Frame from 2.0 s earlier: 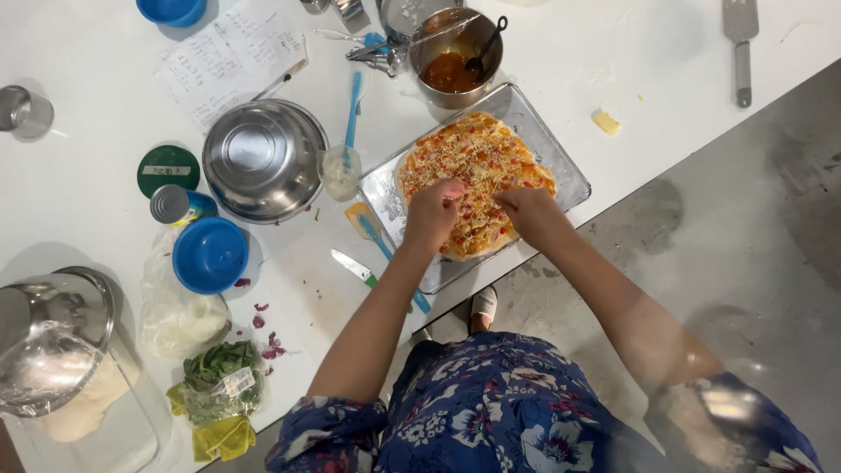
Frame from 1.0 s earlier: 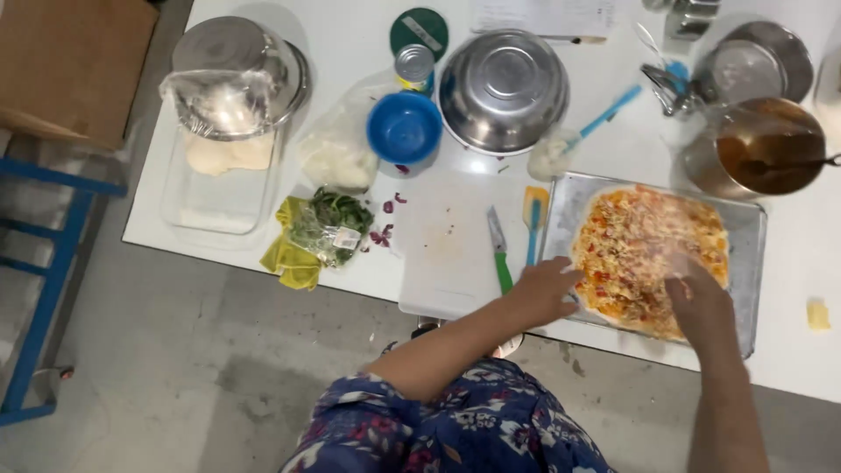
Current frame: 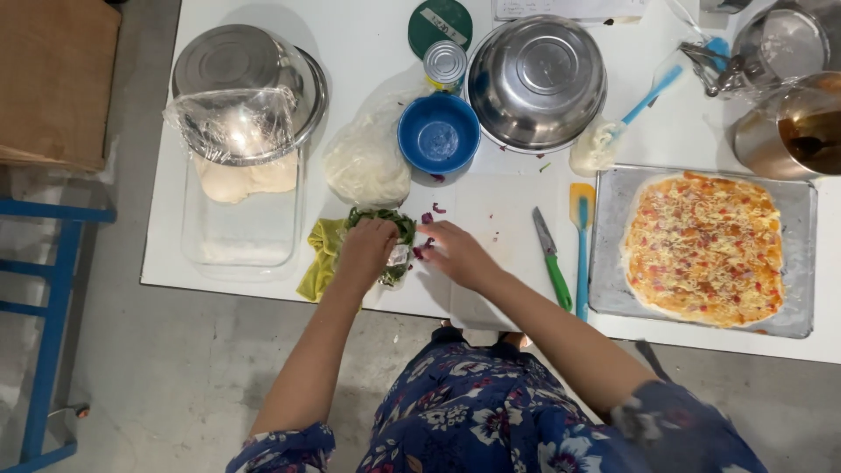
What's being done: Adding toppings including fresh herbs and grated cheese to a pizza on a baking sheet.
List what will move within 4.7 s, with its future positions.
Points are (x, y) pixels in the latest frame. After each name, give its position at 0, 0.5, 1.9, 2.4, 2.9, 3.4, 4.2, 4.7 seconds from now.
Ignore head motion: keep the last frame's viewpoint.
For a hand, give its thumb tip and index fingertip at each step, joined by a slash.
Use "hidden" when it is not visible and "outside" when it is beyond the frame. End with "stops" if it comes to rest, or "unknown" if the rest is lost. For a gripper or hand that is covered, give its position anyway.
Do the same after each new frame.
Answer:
left hand: (395, 241)/(393, 235) (393, 258)/(385, 231) (398, 242)/(391, 215) (411, 261)/(395, 224) (409, 265)/(396, 227) (417, 267)/(393, 222) (419, 268)/(399, 236) (417, 268)/(392, 234)
right hand: (426, 254)/(419, 230) (419, 215)/(423, 218) (405, 233)/(407, 228) (407, 239)/(410, 233) (415, 240)/(417, 234) (418, 229)/(419, 221) (412, 231)/(422, 227) (436, 215)/(440, 221)

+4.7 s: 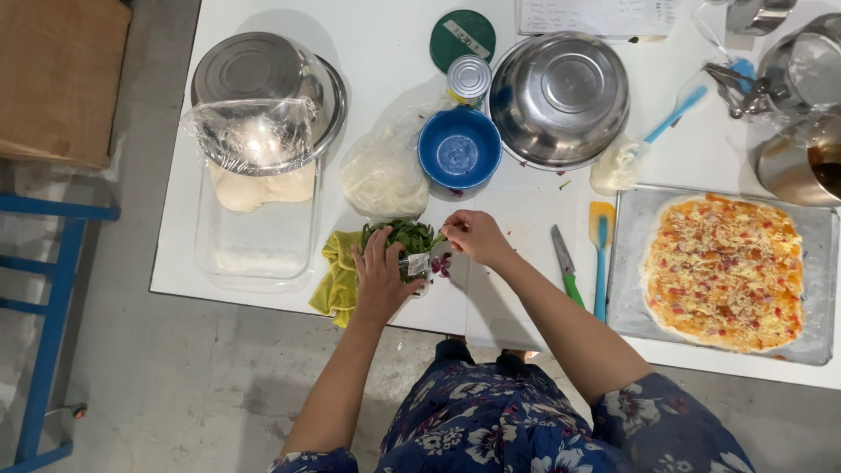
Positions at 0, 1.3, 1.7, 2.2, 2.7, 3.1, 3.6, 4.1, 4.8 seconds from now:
plastic-wrapped pack of basil: (399, 252) (363, 256) stops
small basil sprig: (442, 239) (666, 324) (744, 361) (803, 299) (734, 242) (718, 234) (729, 240) (723, 234) (769, 248)
left hand: (423, 283)/(399, 248) (654, 322)/(647, 320) (737, 340)/(722, 346) (802, 300)/(800, 293) (731, 242)/(734, 237) (715, 233)/(716, 231) (725, 232)/(736, 237) (722, 239)/(730, 225) (761, 250)/(750, 246)
right hand: (443, 230)/(447, 236) (676, 340)/(675, 327) (765, 365)/(759, 355) outside (776, 262)/(790, 236) (779, 242)/(779, 241) (791, 252)/(781, 238) (785, 259)/(787, 246) (792, 255)/(804, 240)

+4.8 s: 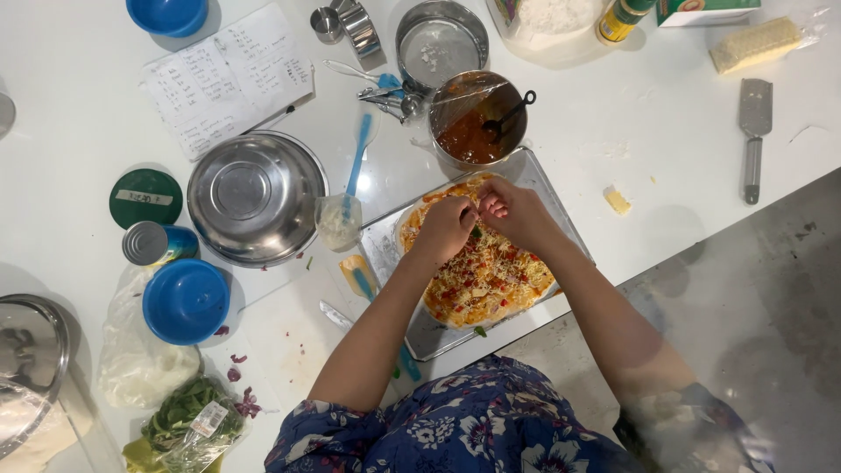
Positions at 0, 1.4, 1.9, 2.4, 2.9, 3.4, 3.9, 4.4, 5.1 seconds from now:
small basil sprig: (473, 215) (468, 222) (441, 211) (398, 249) (414, 245) (421, 261) (417, 267) (423, 270) (427, 265)
left hand: (475, 216)/(470, 215) (468, 229)/(468, 225) (429, 207)/(432, 207) (392, 250)/(396, 247) (410, 246)/(409, 242) (419, 264)/(419, 257) (413, 271)/(407, 267) (417, 270)/(413, 269) (427, 268)/(424, 270)
right hand: (481, 218)/(482, 201) (479, 230)/(478, 226) (469, 208)/(465, 201) (424, 240)/(427, 237) (438, 235)/(437, 224) (452, 246)/(448, 242) (447, 279)/(446, 269) (468, 278)/(464, 272) (435, 274)/(436, 270)

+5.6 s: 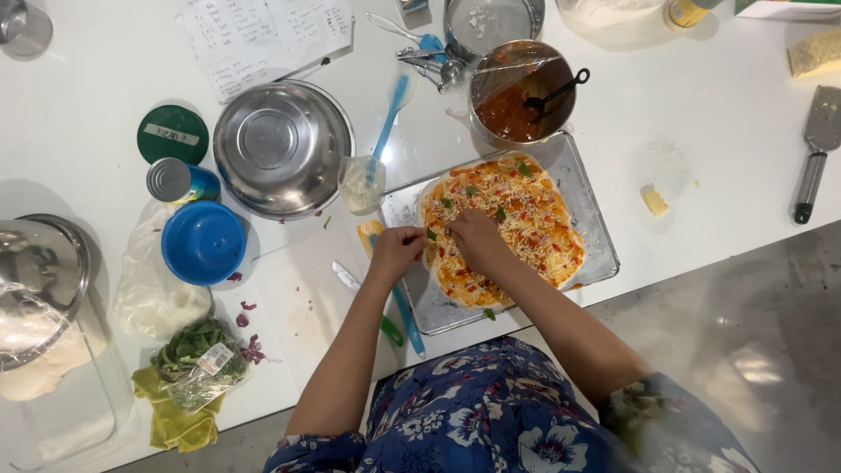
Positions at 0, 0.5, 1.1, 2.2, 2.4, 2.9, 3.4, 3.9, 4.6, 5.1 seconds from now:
small basil sprig: (430, 235) (440, 242) (441, 281) (426, 295) (418, 306) (340, 336) (355, 317) (398, 332) hidden hidden
left hand: (425, 238)/(428, 238) (434, 251)/(435, 251) (437, 285)/(437, 275) (422, 303)/(419, 299) (414, 304)/(414, 302) (334, 326)/(346, 332) (354, 324)/(356, 318) (401, 330)/(404, 336) (477, 259)/(470, 261) (386, 275)/(383, 261)
right hand: (452, 232)/(448, 227) (458, 231)/(450, 222) (449, 296)/(453, 294) (452, 283)/(443, 268) (428, 312)/(422, 304) (368, 280)/(368, 265) (356, 296)/(348, 282) (399, 341)/(400, 335) (526, 255)/(538, 257) (532, 236)/(538, 209)

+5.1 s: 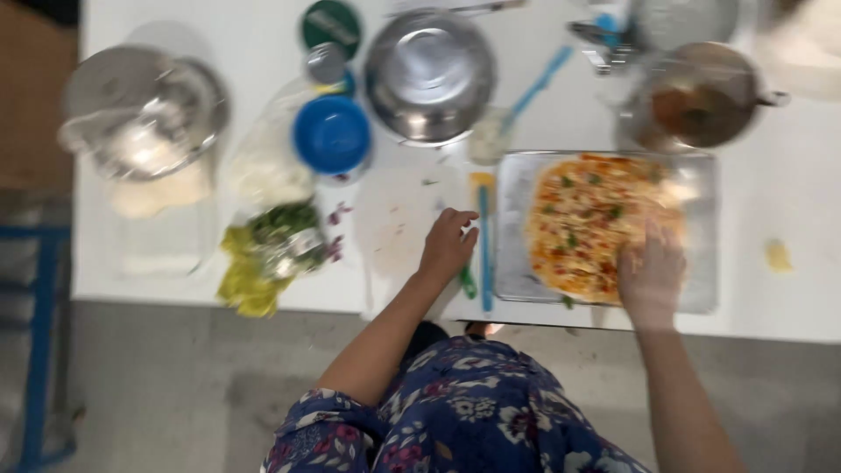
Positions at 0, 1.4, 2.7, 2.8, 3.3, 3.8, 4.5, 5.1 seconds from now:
plastic-wrapped pack of basil: (288, 239) (302, 249) (314, 254) (315, 253) (307, 256) (309, 253) (299, 253) (298, 240)
large leafy basil sprig: hidden hidden hidden hidden hidden (338, 232) (372, 217) (458, 268)
left hand: (470, 231)/(471, 217) (305, 241)/(300, 239) (328, 273)/(330, 269) (329, 274)/(331, 269) (323, 271)/(317, 250) (321, 275)/(327, 249) (329, 247)/(309, 227) (450, 255)/(458, 238)
right hand: (629, 251)/(650, 227) (333, 237)/(341, 231) (356, 228)/(349, 224) (351, 221)/(347, 217) (331, 233)/(335, 229) (330, 224)/(335, 221) (362, 205)/(359, 207) (467, 258)/(463, 256)

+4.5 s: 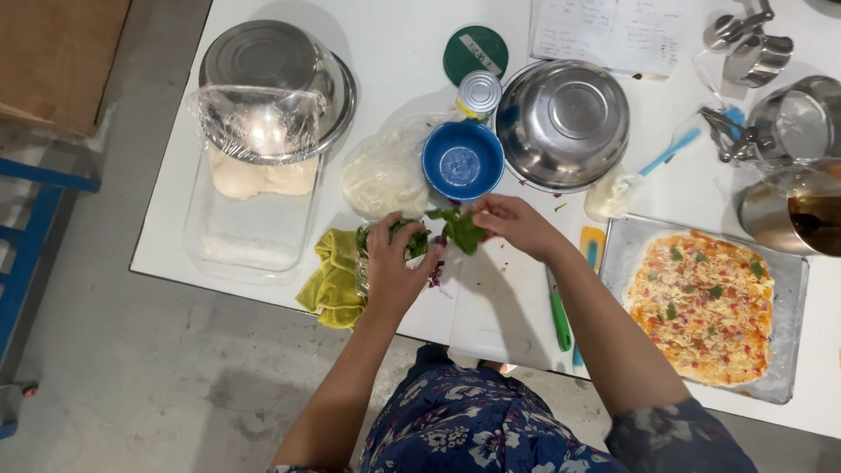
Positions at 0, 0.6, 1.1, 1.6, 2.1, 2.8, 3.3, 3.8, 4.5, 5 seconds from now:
plastic-wrapped pack of basil: (394, 250) (394, 230) stops
large leafy basil sprig: (461, 229) (537, 299) (543, 316) (530, 312) (496, 291) (488, 262) stops
single large basil leaf: hidden hidden hidden hidden (619, 320) (745, 351) (765, 311) (771, 314) (766, 325) (763, 320)
left hand: (435, 251)/(422, 227) (545, 286)/(554, 271) (561, 321)/(560, 313) (549, 314)/(547, 309) (508, 290)/(508, 284) (733, 347)/(721, 337) (751, 288)/(741, 296) (761, 302)/(763, 297) (773, 311)/(771, 310) (777, 298)/(766, 296)
right hand: (474, 218)/(466, 218) (559, 292)/(551, 289) (565, 325)/(564, 318) (554, 316)/(548, 310) (632, 311)/(616, 301) (756, 367)/(756, 355) (805, 342)/(808, 334) (798, 325)/(796, 319) (779, 336)/(775, 322) (775, 334)/(764, 336)

